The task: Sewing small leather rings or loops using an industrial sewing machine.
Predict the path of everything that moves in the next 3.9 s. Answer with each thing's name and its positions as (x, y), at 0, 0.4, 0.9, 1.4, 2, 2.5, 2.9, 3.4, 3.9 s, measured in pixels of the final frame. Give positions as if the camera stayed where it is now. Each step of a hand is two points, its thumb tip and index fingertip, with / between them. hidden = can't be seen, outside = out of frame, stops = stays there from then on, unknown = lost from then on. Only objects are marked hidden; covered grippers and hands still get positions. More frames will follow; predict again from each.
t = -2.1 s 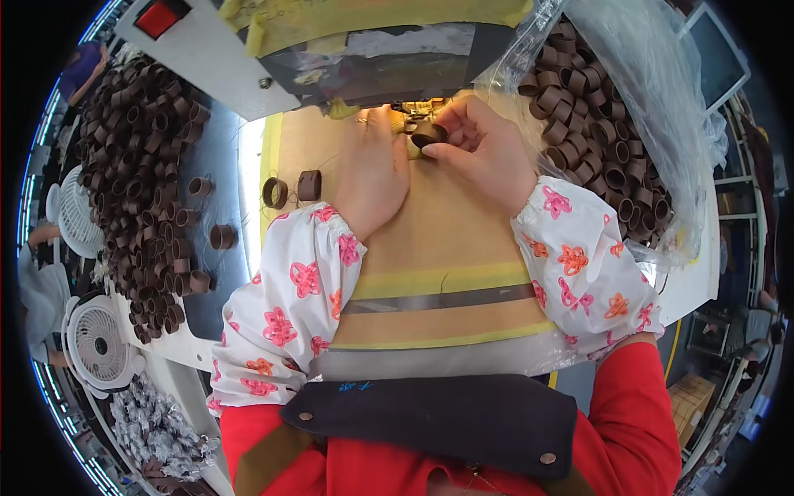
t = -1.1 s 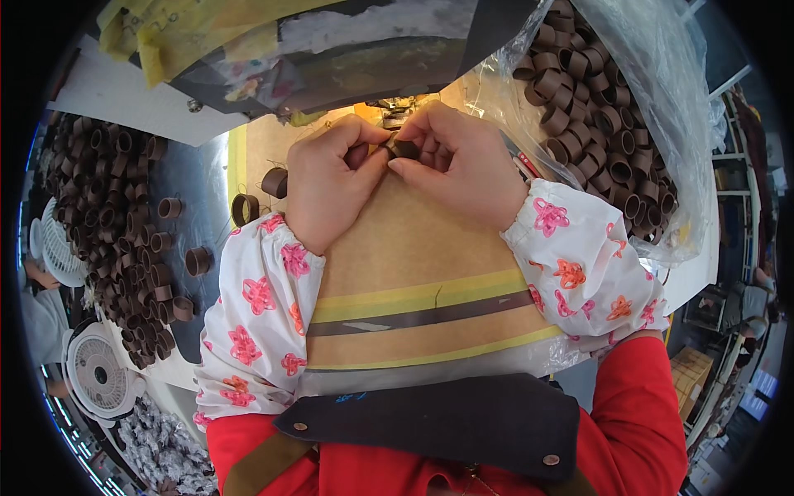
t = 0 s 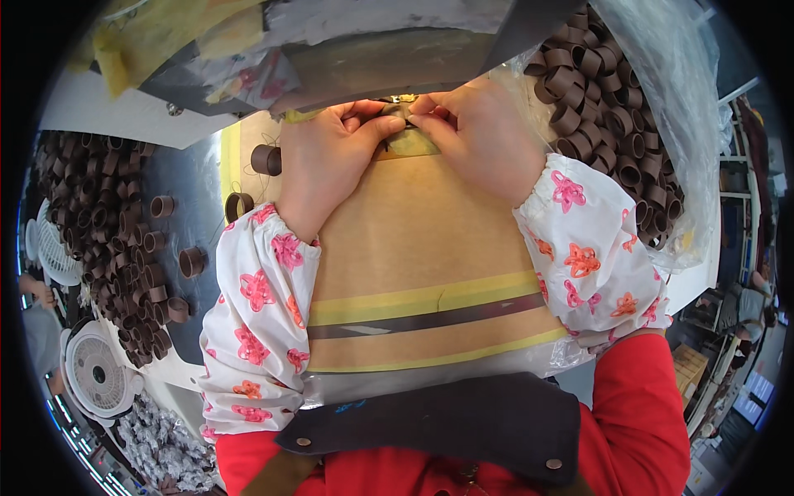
brown leather ring: (398, 117) (397, 115) (400, 116) (408, 172) (404, 141) (400, 115) stops
left hand: (392, 118)/(371, 117) (392, 117)/(373, 118) (392, 118)/(373, 114) (392, 170)/(370, 160) (386, 144)/(388, 144) (389, 127)/(374, 114) (387, 122)/(372, 113) (389, 117)/(373, 113) (389, 117)/(367, 125)
right hand: (424, 117)/(430, 113) (416, 113)/(424, 108) (413, 115)/(424, 107) (414, 168)/(424, 152) (398, 219)/(384, 209) (425, 124)/(431, 122) (420, 118)/(429, 114) (424, 114)/(432, 111) (416, 118)/(424, 115)

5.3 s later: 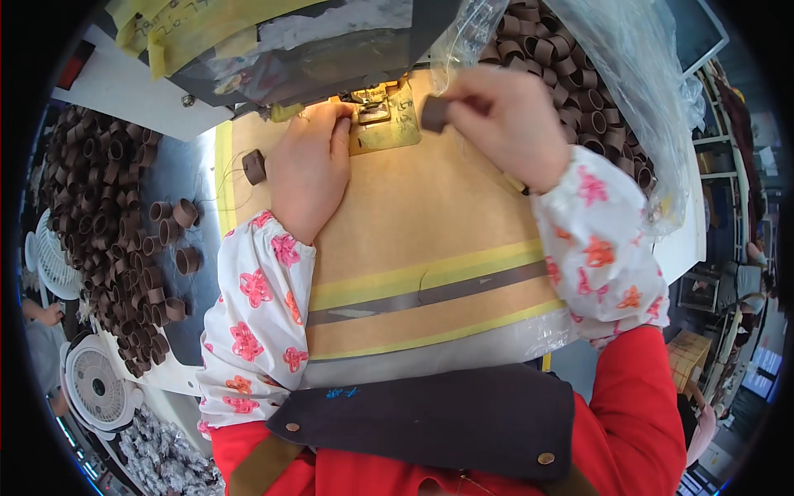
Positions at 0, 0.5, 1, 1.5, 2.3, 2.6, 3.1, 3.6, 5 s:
brown leather ring: (434, 114) (377, 130) (370, 122) (368, 118) (363, 121) (370, 119) (388, 145) (381, 160) (361, 120)
left hand: (349, 124)/(344, 110) (368, 153)/(355, 137) (366, 132)/(349, 123) (359, 127)/(345, 123) (355, 124)/(347, 123) (362, 123)/(352, 121) (381, 170)/(369, 159) (346, 136)/(343, 133) (356, 123)/(341, 127)
right hand: (451, 104)/(453, 101) (400, 134)/(409, 130) (394, 127)/(394, 121) (387, 119)/(392, 113) (381, 117)/(390, 112) (390, 117)/(397, 114) (396, 153)/(397, 144) (385, 176)/(370, 163) (389, 116)/(393, 116)

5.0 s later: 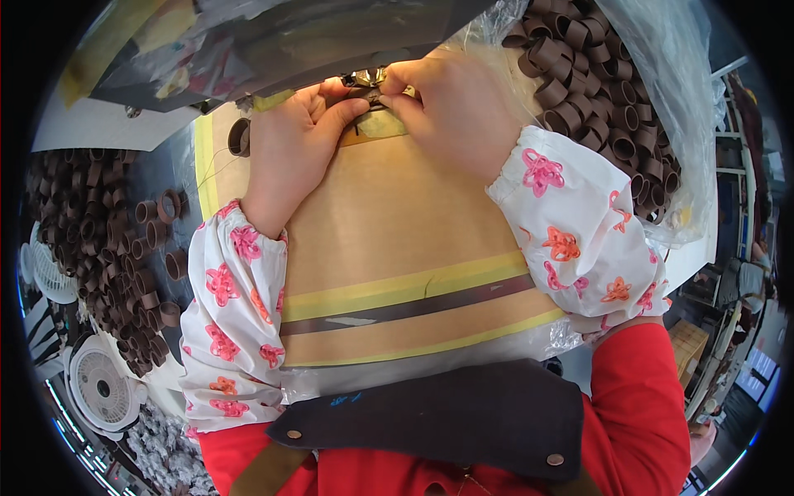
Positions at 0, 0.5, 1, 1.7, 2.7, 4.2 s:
brown leather ring: (241, 136) (241, 136) (228, 160) (182, 168) stops
brown leather ring: (368, 98) (380, 97) (271, 151) hidden hidden hidden
brown leather ring: hidden hidden hidden (494, 68) (404, 119) (377, 94)
left hand: (363, 101)/(345, 105) (369, 101)/(348, 100) (249, 171)/(240, 186) (324, 108)/(314, 99) (359, 126)/(356, 106) (370, 103)/(354, 100)
right hand: (401, 94)/(407, 94) (405, 97)/(413, 94) (344, 149)/(352, 131) (499, 59)/(505, 55) (410, 103)/(410, 105) (405, 96)/(414, 92)

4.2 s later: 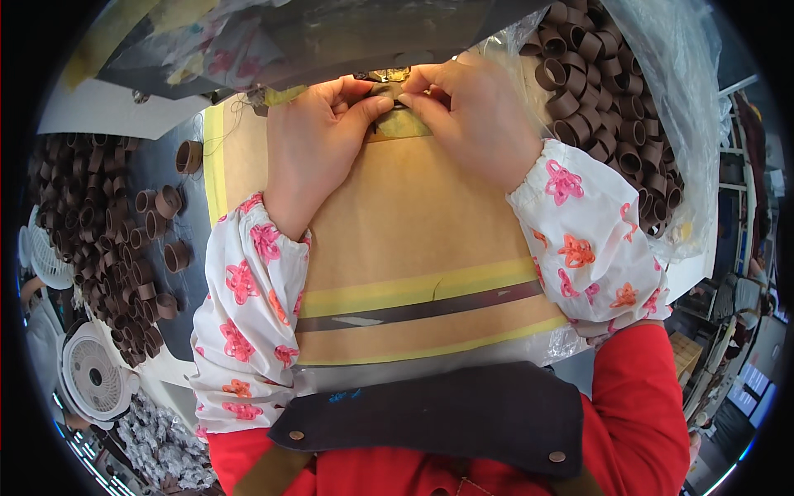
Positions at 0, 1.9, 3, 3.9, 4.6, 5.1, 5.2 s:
brown leather ring: hidden hidden (259, 107) (259, 107) (259, 107) (200, 152) (202, 152)
brown leather ring: (388, 95) hidden (390, 99) (384, 96) (395, 94) (256, 116) (256, 116)
left hand: (381, 103)/(364, 100) (349, 101)/(357, 110) (381, 105)/(364, 98) (372, 103)/(357, 105) (375, 99)/(353, 99) (229, 158)/(227, 160) (259, 134)/(256, 119)
right hand: (417, 99)/(425, 95) (365, 118)/(360, 111) (422, 106)/(426, 100) (416, 99)/(421, 98) (408, 100)/(418, 89) (537, 54)/(535, 47) (549, 61)/(547, 54)

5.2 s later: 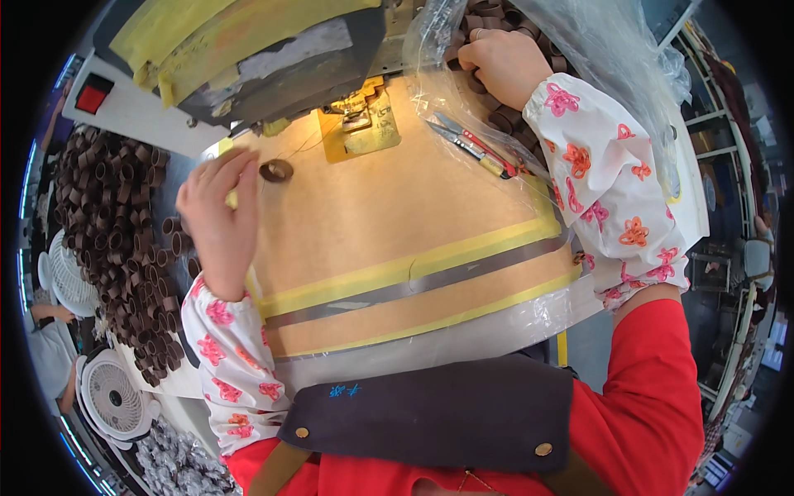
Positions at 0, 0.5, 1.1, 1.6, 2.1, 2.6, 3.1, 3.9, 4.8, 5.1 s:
brown leather ring: hidden (366, 133) (349, 133) (347, 127) (349, 126) (344, 131) (349, 127) (361, 173) (345, 126) (349, 126)
left hand: (257, 168)/(254, 157) (333, 138)/(319, 125) (354, 145)/(340, 141) (345, 136)/(331, 134) (346, 133)/(332, 131) (340, 136)/(328, 135) (346, 134)/(329, 133) (345, 147)/(343, 141) (345, 136)/(330, 133) (345, 135)/(330, 133)
right hand: (479, 69)/(475, 63) (380, 125)/(377, 115) (368, 142)/(369, 127) (371, 129)/(371, 125) (370, 124)/(379, 120) (363, 128)/(373, 119) (364, 129)/(372, 119) (372, 178)/(356, 174) (370, 128)/(374, 124) (372, 123)/(379, 122)

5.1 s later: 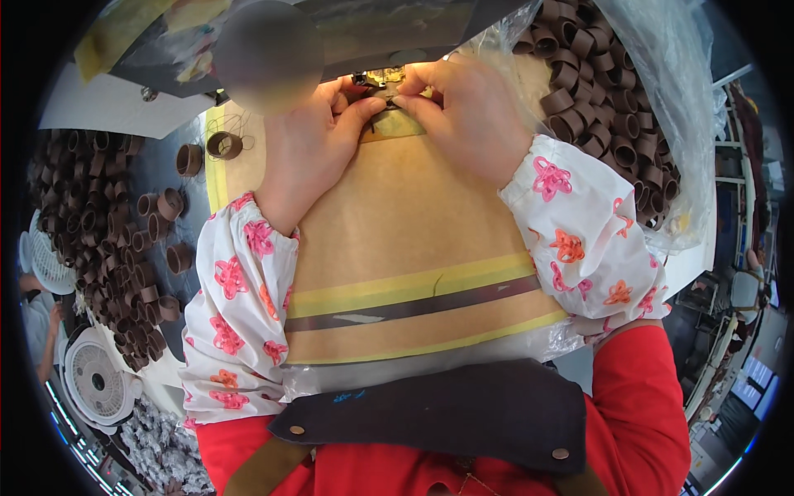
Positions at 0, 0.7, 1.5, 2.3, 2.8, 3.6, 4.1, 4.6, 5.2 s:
brown leather ring: (386, 95) (393, 97) (257, 128) stops
brown leather ring: hidden hidden hidden (388, 125) (387, 110) (386, 97) (386, 96) (384, 95) (407, 138)
left hand: (376, 103)/(356, 98) (382, 101)/(354, 105) (217, 155)/(212, 141) (368, 124)/(362, 111) (381, 122)/(365, 105) (378, 101)/(361, 99) (376, 100)/(360, 100) (379, 100)/(359, 98) (384, 123)/(381, 127)
right hand: (413, 96)/(421, 95) (410, 102)/(421, 98) (518, 41)/(515, 32) (405, 112)/(401, 97) (411, 120)/(413, 110) (405, 95)/(409, 85) (403, 97)/(411, 88) (404, 99)/(415, 91) (405, 144)/(406, 130)

